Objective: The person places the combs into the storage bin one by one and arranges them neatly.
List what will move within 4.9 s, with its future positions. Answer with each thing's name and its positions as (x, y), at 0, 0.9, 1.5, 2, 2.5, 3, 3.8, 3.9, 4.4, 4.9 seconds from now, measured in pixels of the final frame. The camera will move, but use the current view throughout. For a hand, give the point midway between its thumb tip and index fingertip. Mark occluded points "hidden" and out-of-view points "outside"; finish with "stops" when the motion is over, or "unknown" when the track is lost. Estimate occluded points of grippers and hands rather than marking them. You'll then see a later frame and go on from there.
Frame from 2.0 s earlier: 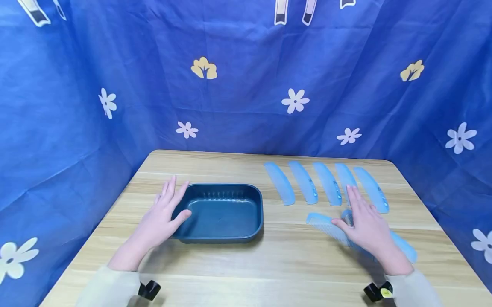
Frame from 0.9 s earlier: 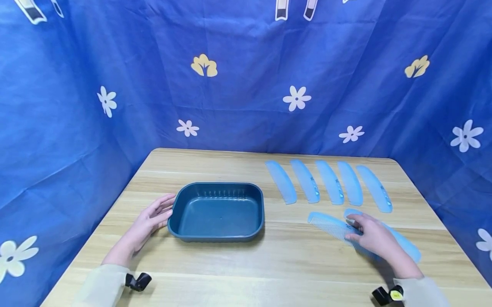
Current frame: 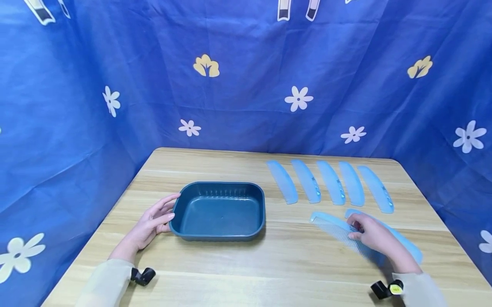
light blue plastic comb: (346, 232) (347, 233) (337, 221) (325, 214) (312, 209) (300, 205) (276, 195) (272, 195) (252, 187) (231, 196)
right hand: (335, 232) (336, 225) (326, 215) (314, 208) (303, 202) (289, 199) (267, 191) (263, 190) (245, 184) (222, 192)

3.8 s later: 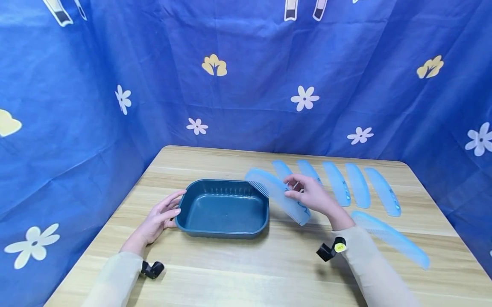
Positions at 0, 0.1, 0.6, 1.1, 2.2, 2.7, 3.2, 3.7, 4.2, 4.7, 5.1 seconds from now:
light blue plastic comb: (280, 194) (275, 194) (255, 185) (234, 193) (220, 224) (224, 223) stops
right hand: (271, 189) (267, 189) (249, 182) (227, 189) (207, 218) (210, 215) (220, 205) (234, 198) (251, 196) (266, 201) (281, 206)

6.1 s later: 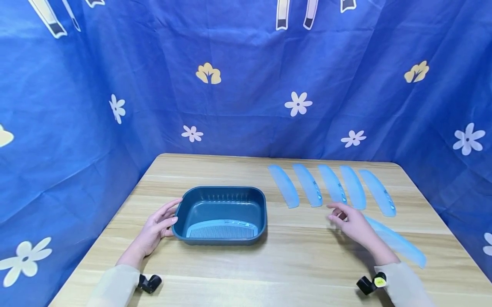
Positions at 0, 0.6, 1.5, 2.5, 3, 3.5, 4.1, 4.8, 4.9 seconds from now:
light blue plastic comb: (390, 238) (390, 238) (386, 236) (387, 237) (388, 237) (390, 238) (389, 234) (376, 223) (374, 222)
right hand: (315, 212) (342, 214) (373, 227) (368, 230) (367, 231) (368, 227) (366, 221) (356, 214) (353, 212)

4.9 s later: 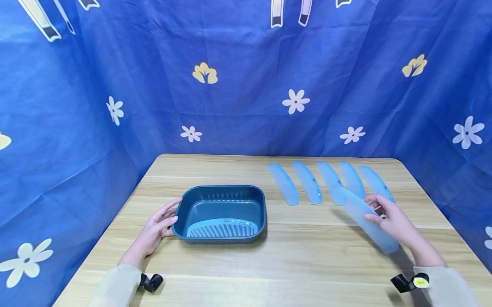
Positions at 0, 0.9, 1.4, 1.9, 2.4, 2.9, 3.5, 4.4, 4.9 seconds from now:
light blue plastic comb: (367, 217) (334, 204) (310, 200) (288, 194) (269, 189) (254, 183) (238, 181) (225, 192) (225, 201)
right hand: (352, 209) (321, 196) (296, 193) (276, 188) (258, 185) (244, 180) (227, 176) (211, 189) (209, 198)

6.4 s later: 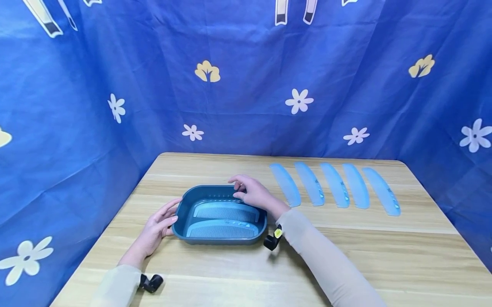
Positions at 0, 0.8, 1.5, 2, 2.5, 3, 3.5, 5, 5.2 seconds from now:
right hand: (217, 189) (235, 175) (256, 171) (269, 168) (271, 174) (270, 180) (272, 181) (270, 176) (270, 174)

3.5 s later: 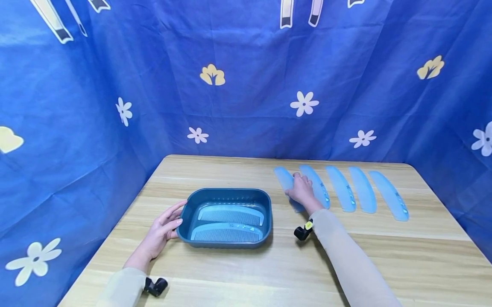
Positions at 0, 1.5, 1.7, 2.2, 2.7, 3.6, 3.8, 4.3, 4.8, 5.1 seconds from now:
light blue plastic comb: (289, 188) (285, 186) (282, 183) (281, 178) (276, 174) (248, 179) (244, 184) (235, 199) (227, 214) (226, 220)
right hand: (277, 183) (275, 179) (274, 177) (273, 173) (268, 170) (241, 176) (235, 181) (224, 196) (218, 211) (215, 218)

